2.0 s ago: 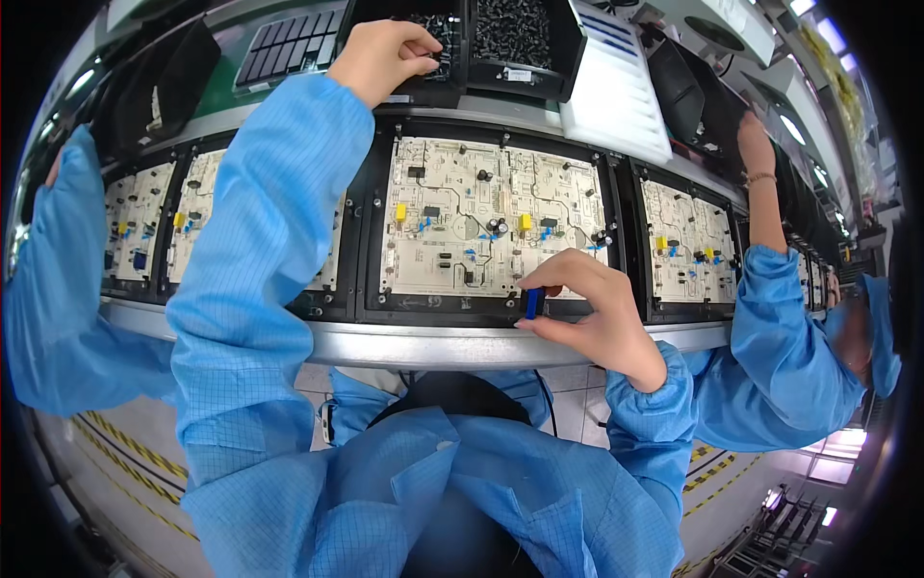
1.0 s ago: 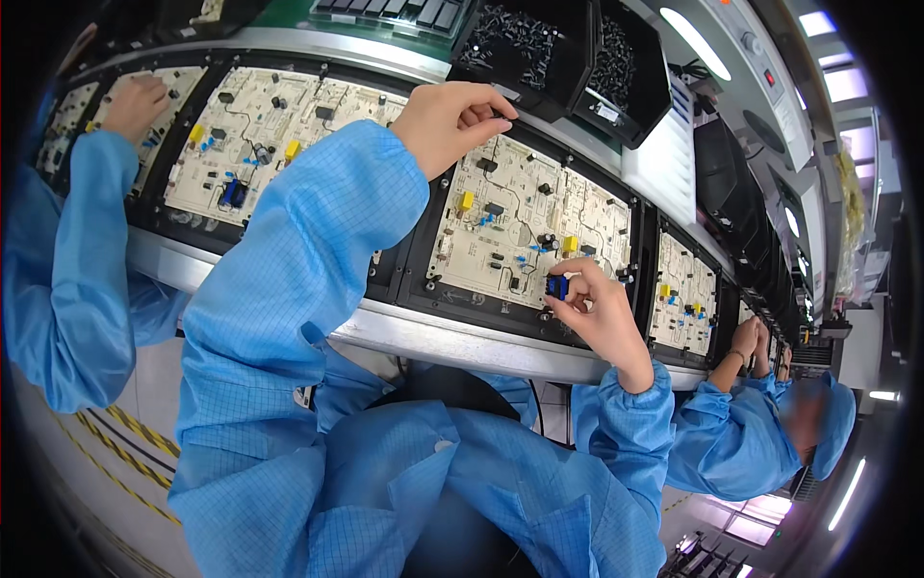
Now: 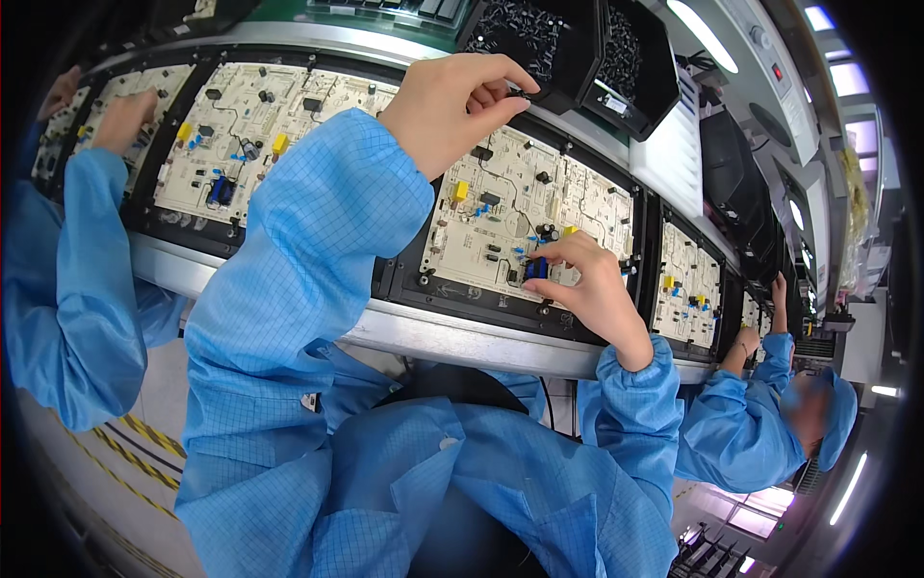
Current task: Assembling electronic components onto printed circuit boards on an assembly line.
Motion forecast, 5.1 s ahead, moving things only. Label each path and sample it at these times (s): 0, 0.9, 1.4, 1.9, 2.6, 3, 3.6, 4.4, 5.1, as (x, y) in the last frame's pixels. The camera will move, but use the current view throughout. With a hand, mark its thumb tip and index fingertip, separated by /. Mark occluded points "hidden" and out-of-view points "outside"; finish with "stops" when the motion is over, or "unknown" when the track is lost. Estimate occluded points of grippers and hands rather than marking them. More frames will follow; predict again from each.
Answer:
small black capacitor: (521, 94) (531, 103) (544, 110) (558, 120) (531, 124) (563, 194) (589, 294) (588, 285) (581, 279)
small black capacitor: hidden hidden hidden hidden hidden hidden (650, 100) (662, 167) (658, 176)
left hand: (524, 109)/(530, 91) (531, 119)/(542, 100) (545, 126)/(554, 108) (559, 133)/(565, 118) (529, 137)/(542, 117) (556, 203)/(574, 190) (586, 301)/(590, 289) (589, 294)/(596, 282) (584, 287)/(590, 278)
right hand: (534, 285)/(539, 255) (530, 289)/(537, 256) (527, 286)/(534, 255) (526, 285)/(530, 252) (539, 268)/(539, 228) (605, 94)/(604, 89) (648, 103)/(655, 104) (666, 175)/(664, 164) (664, 177)/(664, 172)

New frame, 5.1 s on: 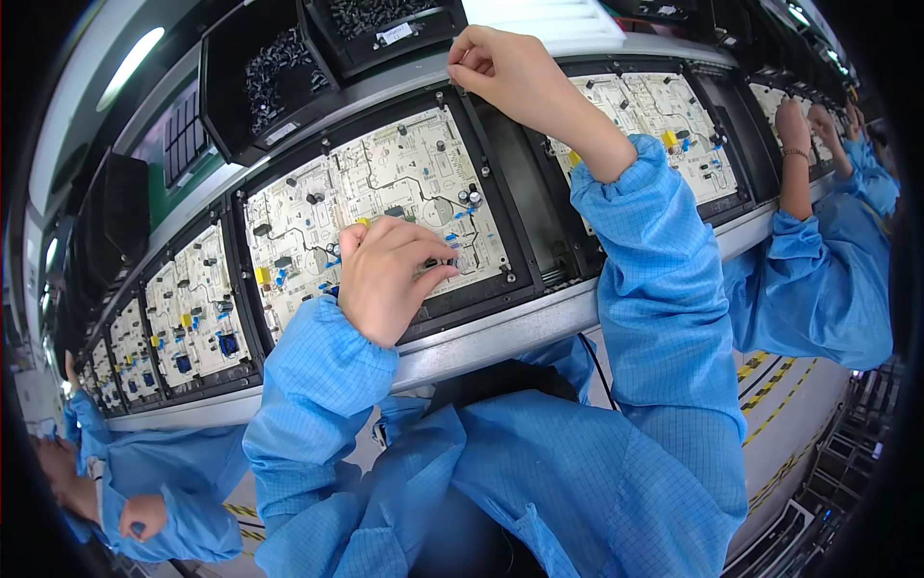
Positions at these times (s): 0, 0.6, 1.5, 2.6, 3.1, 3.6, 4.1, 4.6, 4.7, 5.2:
blue and black transformer: hidden hidden hidden hidden hidden outside outside outside (521, 49) (497, 202)
small black capacitor: (445, 262) (434, 259) (419, 256) stops
small black capacitor: (450, 77) (435, 126) (441, 150) hidden hidden hidden hidden hidden hidden hidden
black rectangular component: hidden hidden hidden (337, 152) (369, 183) (363, 184) (361, 180) (358, 184) stops
left hand: (448, 271)/(446, 258) (453, 278)/(458, 260) (215, 127)/(212, 119) (336, 164)/(332, 141) (366, 185)/(366, 175) (361, 185)/(360, 176) (360, 186)/(359, 175) (356, 193)/(354, 181) (359, 188)/(357, 175) (235, 99)/(220, 89)
right hand: (455, 70)/(458, 63) (438, 127)/(442, 115) (443, 155)/(447, 148) outside outside outside outside outside (522, 81)/(492, 35) (509, 224)/(475, 182)

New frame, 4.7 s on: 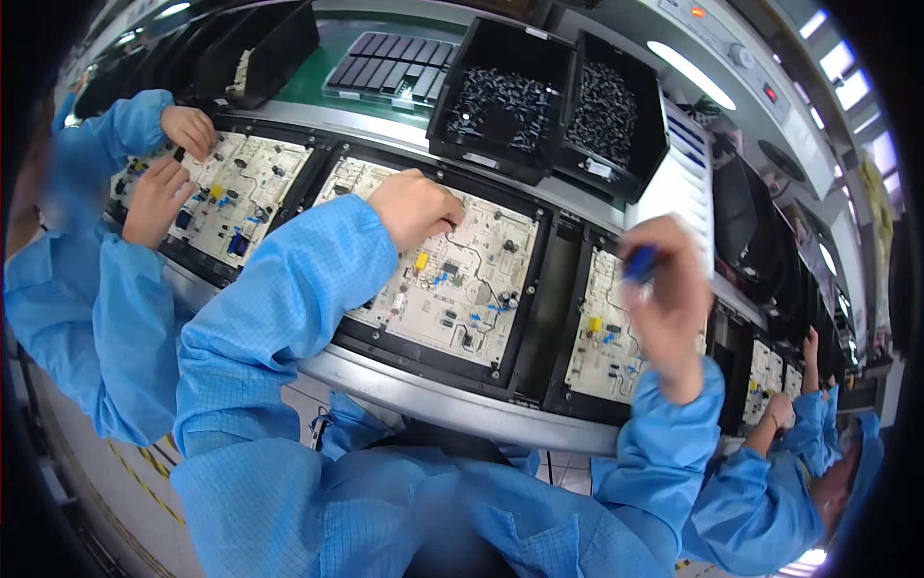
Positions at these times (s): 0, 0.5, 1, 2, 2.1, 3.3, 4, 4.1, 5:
blue and black transformer: (640, 263) (547, 334) (551, 336) (484, 332) (483, 331) (470, 336) stops
black rectangular component: hidden hidden hidden (436, 112) (436, 123) (461, 191) (588, 279) stops
small black capacitor: hidden hidden hidden hidden hidden hidden hidden (626, 133) (626, 278)
left hand: (446, 231)/(452, 220) (414, 74)/(411, 55) (412, 83)/(419, 63) (442, 114)/(439, 101) (443, 124)/(438, 113) (459, 198)/(458, 183) (580, 279)/(578, 274) (582, 275)/(580, 270) (590, 125)/(573, 122)
right hand: (623, 278)/(631, 236) (538, 348)/(544, 310) (532, 345)/(541, 321) (497, 344)/(491, 315) (496, 345)/(491, 315) (605, 154)/(606, 150) (609, 132)/(619, 137) (625, 137)/(633, 145) (633, 280)/(631, 272)

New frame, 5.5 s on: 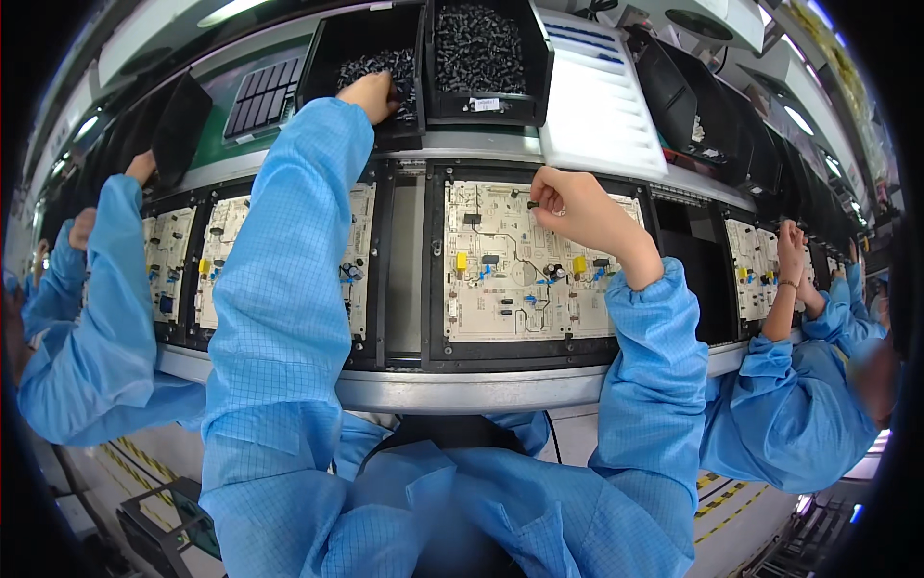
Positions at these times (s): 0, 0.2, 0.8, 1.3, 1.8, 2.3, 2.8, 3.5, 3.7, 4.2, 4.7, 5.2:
blue and black transformer: hidden hidden hidden hidden hidden hidden hidden (636, 49) (618, 61) (575, 305) (585, 319) (550, 317)
left hand: (396, 108)/(391, 91) (408, 112)/(408, 99) (422, 114)/(413, 103) (418, 91)/(410, 85) (421, 188)/(432, 161) (430, 224)/(443, 203) (461, 251)/(473, 226) (474, 270)/(492, 250) (472, 271)/(489, 254) (491, 271)/(503, 252) (503, 271)/(511, 258) (509, 265)/(518, 253)
right hand: (542, 210)/(540, 199) (539, 212)/(537, 203) (494, 231)/(486, 216) (519, 220)/(523, 207) (534, 216)/(532, 206) (532, 225)/(534, 214) (629, 69)/(635, 68) (624, 50)/(639, 49) (615, 75)/(621, 58) (573, 330)/(579, 279) (575, 327)/(582, 304) (549, 330)/(555, 305)

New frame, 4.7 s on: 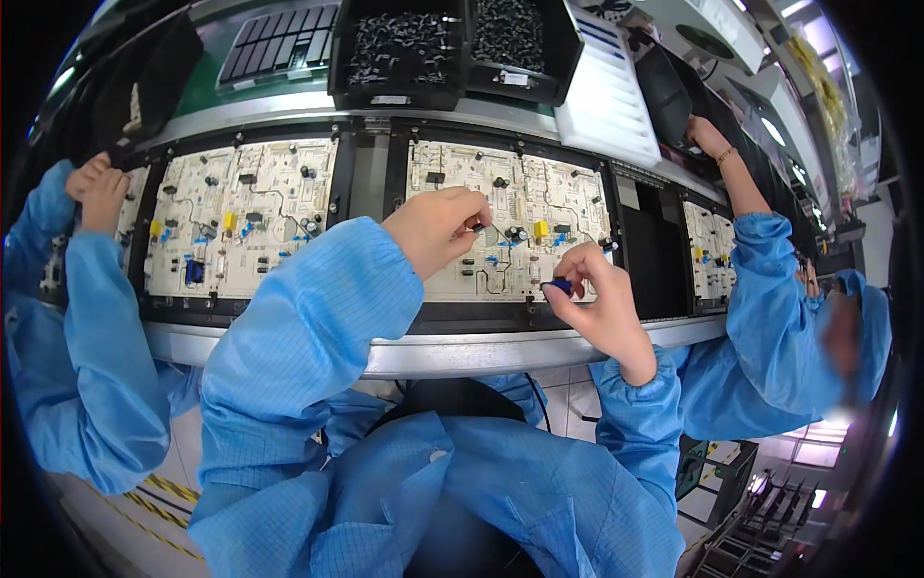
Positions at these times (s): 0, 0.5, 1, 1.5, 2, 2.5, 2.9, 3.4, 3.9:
blue and black transformer: (559, 288) (518, 286) (514, 273) stops
small black capacitor: (476, 227) (485, 224) (492, 224) (492, 262) (481, 292) (477, 290) (478, 289) (476, 289) hidden
left hand: (470, 237)/(480, 224) (477, 230)/(488, 218) (483, 230)/(493, 218) (483, 270)/(494, 255) (475, 304)/(486, 285) (473, 300)/(478, 283) stops
right hand: (544, 296)/(554, 274) (516, 301)/(523, 274) (527, 290)/(525, 264) (519, 290)/(522, 257) (497, 43)/(516, 26) (499, 38)/(516, 30) (525, 59)/(523, 55) (529, 59)/(530, 59) (564, 75)/(559, 67)

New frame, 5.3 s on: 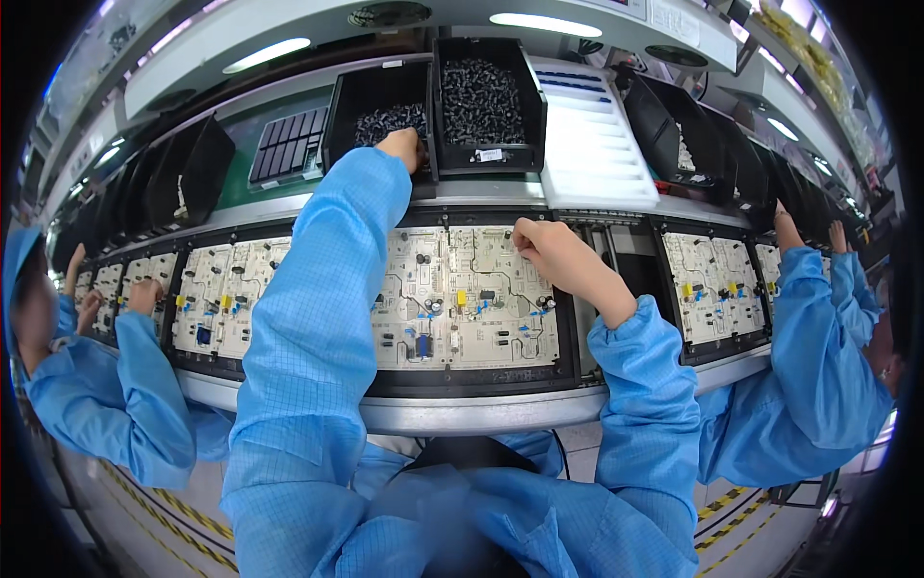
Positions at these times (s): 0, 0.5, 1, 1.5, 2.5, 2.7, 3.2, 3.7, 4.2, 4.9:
blue and black transformer: hidden hidden hidden hidden (605, 205) (603, 207) (567, 245) (555, 277) (544, 300) (546, 292)
left hand: (419, 154)/(412, 146) (398, 154)/(402, 141) (446, 314)/(455, 304) (446, 334)/(451, 316) (502, 357)/(504, 345) (502, 357)/(502, 343) (500, 358)/(503, 347) (500, 358)/(503, 342) (327, 168)/(322, 152) (329, 150)/(321, 136)
right hand: (524, 249)/(521, 241) (526, 235)/(529, 222) (613, 101)/(617, 102) (603, 101)/(612, 101) (618, 195)/(600, 200) (618, 197)/(600, 203) (562, 263)/(569, 220) (551, 293)/(553, 257) (533, 326)/(546, 271) (544, 311)/(544, 270)

